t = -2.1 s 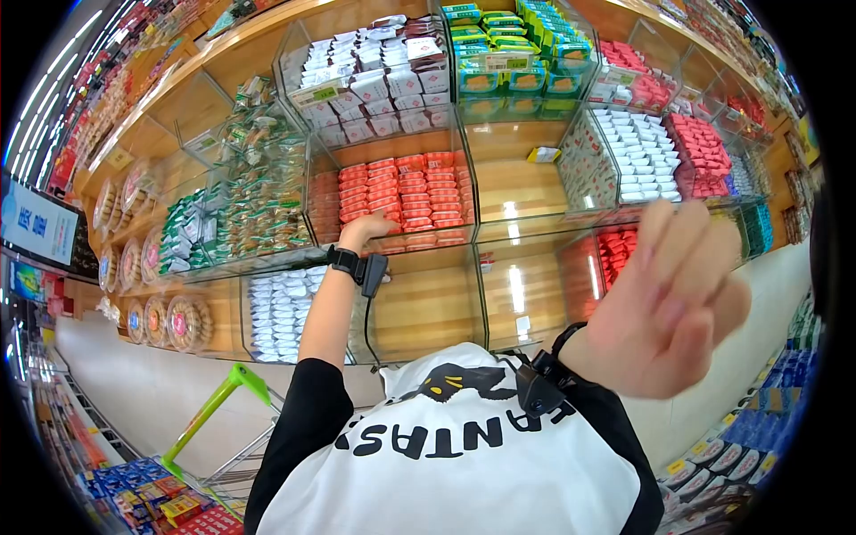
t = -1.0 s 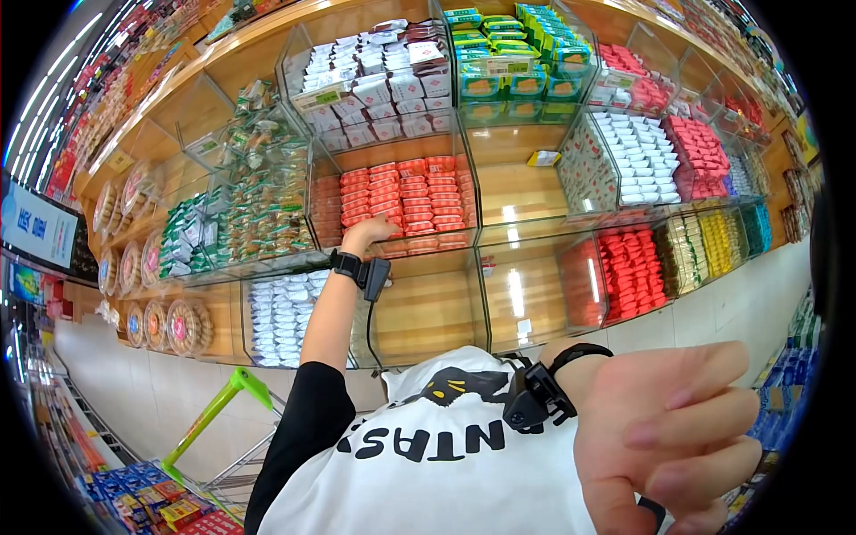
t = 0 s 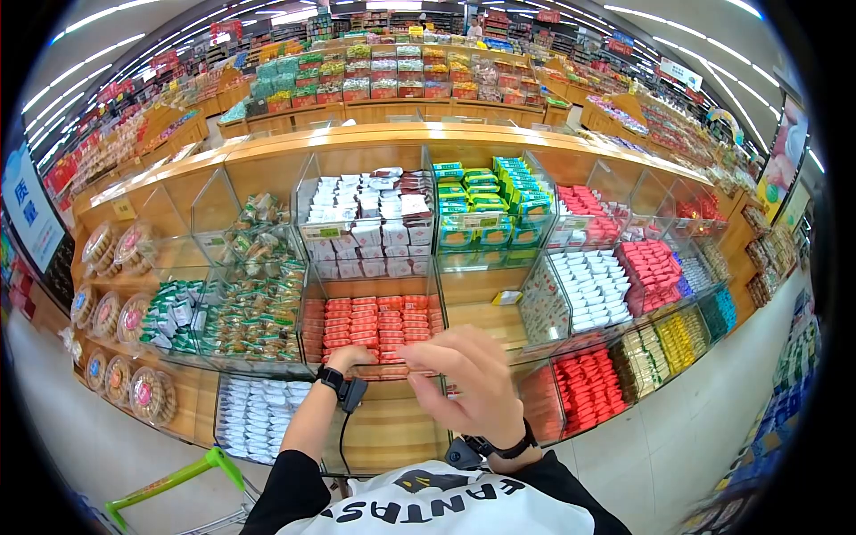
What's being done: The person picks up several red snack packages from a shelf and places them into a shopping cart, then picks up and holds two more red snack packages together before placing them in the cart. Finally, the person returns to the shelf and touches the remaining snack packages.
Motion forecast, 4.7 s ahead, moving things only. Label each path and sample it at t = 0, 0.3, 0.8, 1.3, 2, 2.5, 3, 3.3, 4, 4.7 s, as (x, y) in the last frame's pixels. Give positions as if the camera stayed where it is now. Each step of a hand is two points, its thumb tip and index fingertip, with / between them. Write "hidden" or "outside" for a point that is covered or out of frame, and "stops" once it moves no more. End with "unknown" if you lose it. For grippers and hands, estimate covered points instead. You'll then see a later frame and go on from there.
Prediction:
pair of red snack packages: hidden hidden hidden hidden (378, 320) (380, 311) (398, 326) (384, 359) (391, 444) (391, 527)
left hand: (378, 360)/(367, 361) (378, 355)/(369, 359) (378, 357)/(372, 359) (379, 354)/(372, 359) (375, 325)/(375, 314) (368, 326)/(366, 301) (381, 351)/(354, 312) (363, 370)/(335, 341) (369, 454)/(352, 440) (388, 527)/(367, 524)
right hand: (419, 368)/(410, 350) (393, 340)/(386, 326) (384, 326)/(384, 316) (393, 325)/(393, 316) (383, 344)/(379, 308) (384, 327)/(384, 291) (405, 342)/(413, 305) (394, 362)/(396, 331) (412, 460)/(397, 425) outside/(390, 529)

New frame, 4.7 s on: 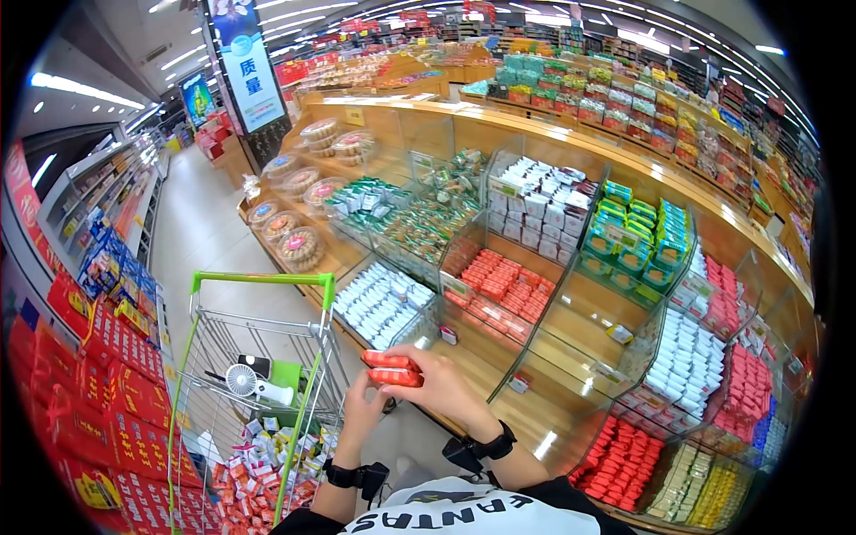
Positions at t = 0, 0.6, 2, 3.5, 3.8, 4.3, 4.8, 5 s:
pair of red snack packages: (392, 369) (287, 373) (194, 453) (245, 502) (249, 504) hidden hidden hidden
left hand: (388, 383)/(379, 369) (291, 386)/(288, 381) (197, 469)/(197, 471) (247, 514)/(254, 518) (252, 517)/(258, 520) outside/(214, 531) (243, 515)/(242, 512) (228, 506)/(228, 502)
right hand: (389, 384)/(392, 350) (279, 383)/(275, 354) (203, 451)/(173, 438) (238, 494)/(230, 487) (240, 498)/(236, 493) (207, 500)/(181, 488) (223, 491)/(218, 492) (223, 490)/(220, 491)

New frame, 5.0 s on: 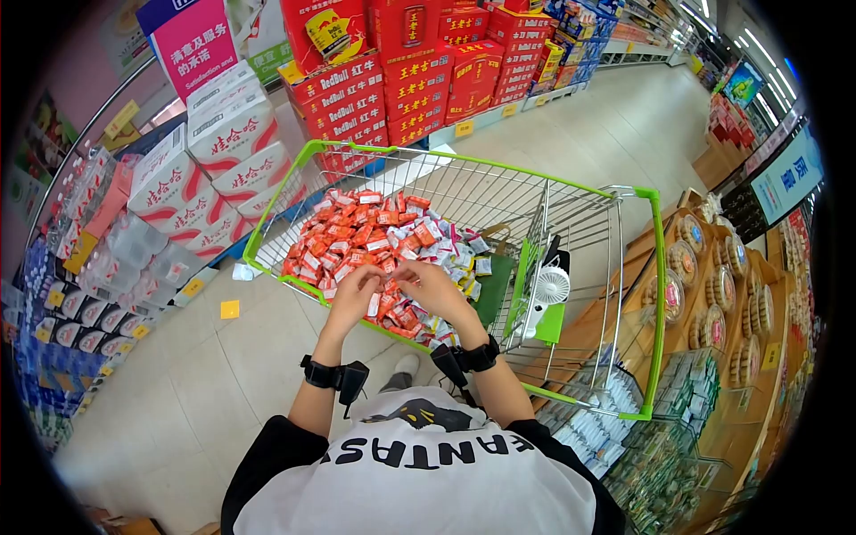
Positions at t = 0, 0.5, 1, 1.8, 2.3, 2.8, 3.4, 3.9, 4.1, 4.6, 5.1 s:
left hand: (376, 275)/(383, 272) (441, 275)/(443, 274) (556, 329)/(550, 332) (522, 333)/(518, 338) (549, 386)/(542, 387) (549, 449)/(542, 449) (522, 517)/(514, 516) outside outside outside outside
right hand: (401, 281)/(398, 273) (453, 296)/(455, 288) (548, 352)/(555, 346) (510, 351)/(521, 347) (534, 401)/(543, 399) (531, 463)/(539, 463) (502, 527)/(507, 527) outside outside outside outside

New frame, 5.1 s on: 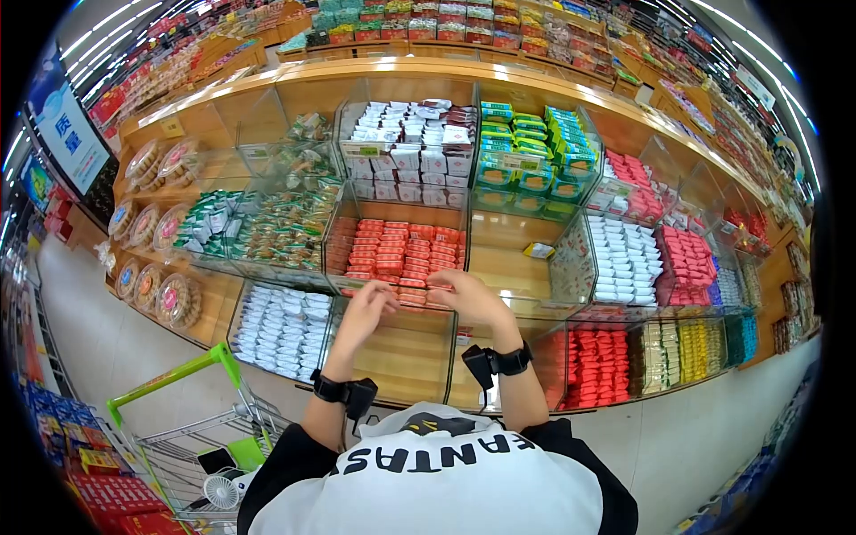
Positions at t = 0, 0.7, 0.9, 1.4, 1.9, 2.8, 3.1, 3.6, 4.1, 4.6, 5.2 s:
pair of red snack packages: hidden hidden hidden hidden hidden hidden hidden hidden (417, 266) (424, 257) (421, 249)
left hand: (387, 290)/(392, 289) (390, 240)/(390, 245) (398, 242)/(392, 249) (397, 244)/(390, 253) (396, 245)/(389, 255) (401, 251)/(391, 252) (400, 256)/(395, 258) (399, 255)/(393, 259) (408, 250)/(410, 254) (411, 248)/(416, 235) (412, 246)/(408, 233)
right hand: (432, 291)/(432, 278) (416, 260)/(415, 255) (409, 257)/(410, 254) (419, 245)/(412, 254) (420, 247)/(413, 256) (420, 247)/(412, 256) (420, 248)/(410, 256) (418, 249)/(410, 257) (418, 261)/(421, 257) (412, 263)/(419, 251) (415, 248)/(419, 244)

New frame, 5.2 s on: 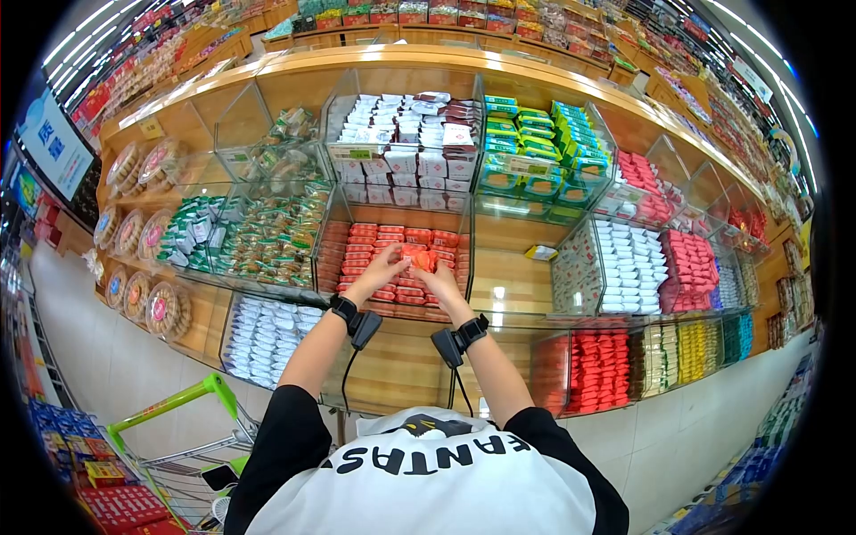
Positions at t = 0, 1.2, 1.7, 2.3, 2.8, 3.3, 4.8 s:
pair of red snack packages: (420, 259) (368, 335) (357, 392) (335, 482) (327, 486) (264, 520) outside
left hand: (409, 257)/(405, 241) (363, 352)/(337, 314) (357, 411)/(323, 372) (340, 494)/(302, 476) (329, 497)/(296, 479) (275, 530)/(243, 519) outside
right hand: (413, 261)/(417, 254) (385, 350)/(384, 311) (379, 397)/(366, 363) (354, 472)/(324, 454) (352, 481)/(333, 465) (274, 506)/(259, 497) outside

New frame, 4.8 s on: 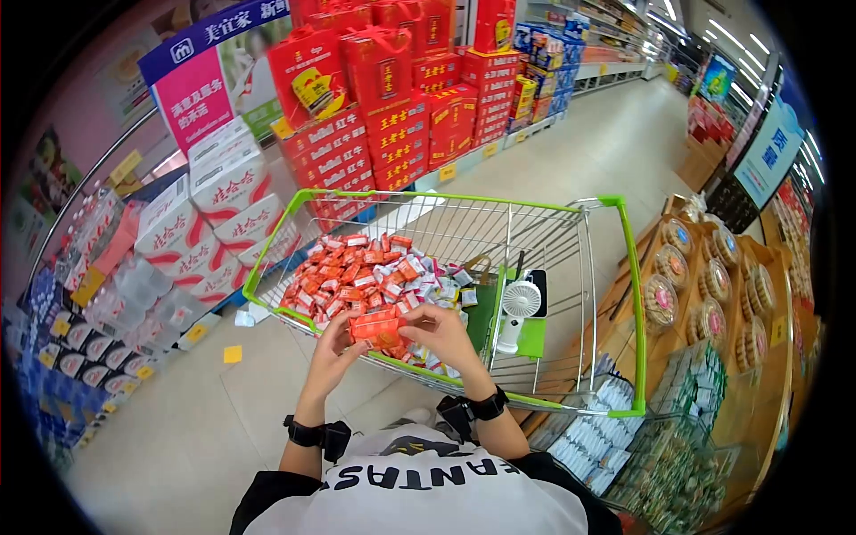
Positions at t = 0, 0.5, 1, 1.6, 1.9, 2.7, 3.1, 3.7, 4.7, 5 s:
pair of red snack packages: (377, 328) (332, 337) (330, 335) (317, 283) hidden hidden hidden hidden hidden hidden
left hand: (367, 343)/(360, 312) (309, 337)/(308, 336) (313, 333)/(313, 336) (302, 282)/(303, 280) (298, 273)/(302, 270) (379, 275)/(392, 295) (463, 285)/(466, 310) (449, 320)/(445, 345) (477, 402)/(464, 422) (495, 450)/(475, 463)
right hand: (403, 329)/(404, 321) (348, 324)/(355, 321) (340, 320)/(346, 317) (331, 279)/(335, 266) (339, 271)/(345, 250) (391, 280)/(390, 268) (487, 274)/(488, 268) (475, 307)/(479, 301) (503, 412)/(512, 402) (530, 472)/(539, 464)

